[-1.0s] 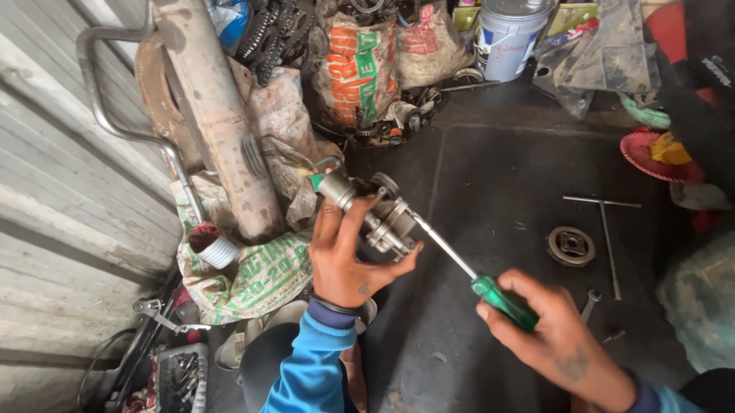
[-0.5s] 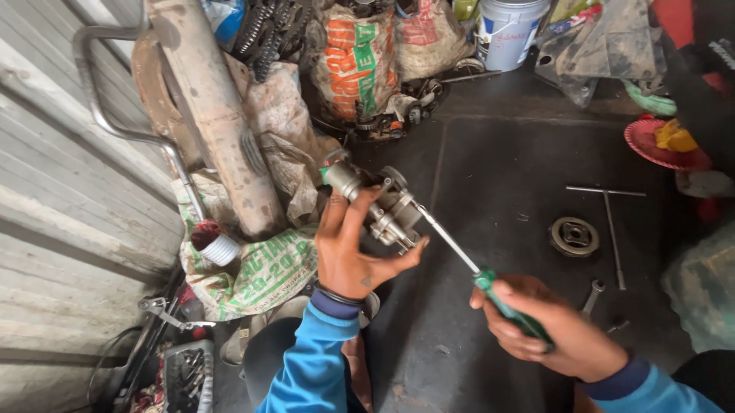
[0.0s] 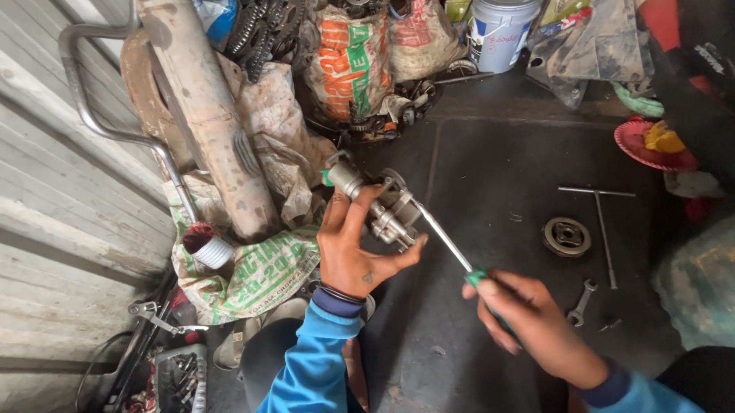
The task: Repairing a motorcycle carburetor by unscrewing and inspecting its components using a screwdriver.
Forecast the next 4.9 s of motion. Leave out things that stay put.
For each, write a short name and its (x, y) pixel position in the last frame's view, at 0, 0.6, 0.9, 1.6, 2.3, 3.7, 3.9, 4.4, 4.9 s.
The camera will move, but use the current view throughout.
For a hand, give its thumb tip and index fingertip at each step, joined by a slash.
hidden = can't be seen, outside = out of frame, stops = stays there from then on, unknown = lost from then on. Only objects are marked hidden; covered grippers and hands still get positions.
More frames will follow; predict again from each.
silver metal carburetor: (374, 202) (384, 219) (383, 224) (378, 216) (371, 211) stops
green-handled screwdriver: (472, 273) (475, 276) (474, 288) (463, 275) (461, 264) (461, 257) (465, 267) (454, 256) (460, 256)
left hand: (419, 236)/(374, 186) (421, 254)/(391, 197) (418, 261)/(392, 205) (415, 248)/(385, 196) (408, 243)/(378, 187) (405, 240)/(374, 187) (403, 243)/(376, 189) (398, 236)/(369, 184) (405, 239)/(376, 183)
right hand: (488, 284)/(481, 284) (483, 302)/(486, 285) (488, 299)/(483, 296) (477, 288)/(474, 283) (471, 282)/(475, 266) (464, 280)/(465, 265) (464, 285)/(463, 271) (461, 271)/(460, 245) (460, 276)/(474, 261)

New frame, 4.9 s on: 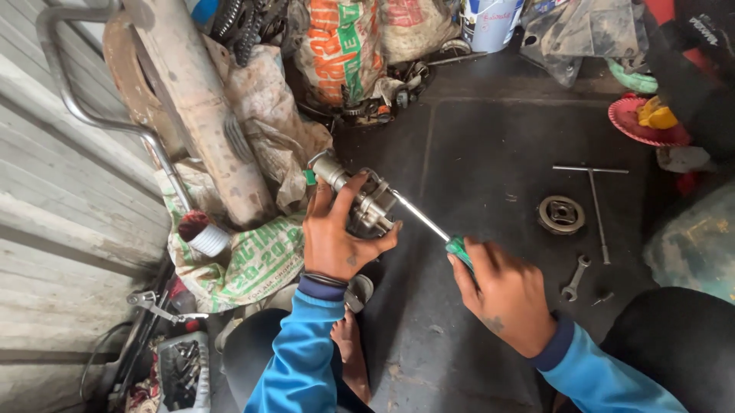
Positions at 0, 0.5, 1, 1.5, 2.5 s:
silver metal carburetor: (356, 195) (353, 194) (356, 194) (365, 207) (371, 205)
green-handled screwdriver: (450, 241) (455, 252) (454, 242) (456, 262) (460, 256)
left hand: (396, 226)/(364, 170) (388, 233)/(362, 176) (393, 229)/(362, 171) (395, 243)/(376, 187) (403, 239)/(380, 183)
right hand: (451, 260)/(464, 245) (464, 271)/(457, 279) (462, 263)/(471, 237) (465, 283)/(468, 286) (467, 285)/(468, 265)

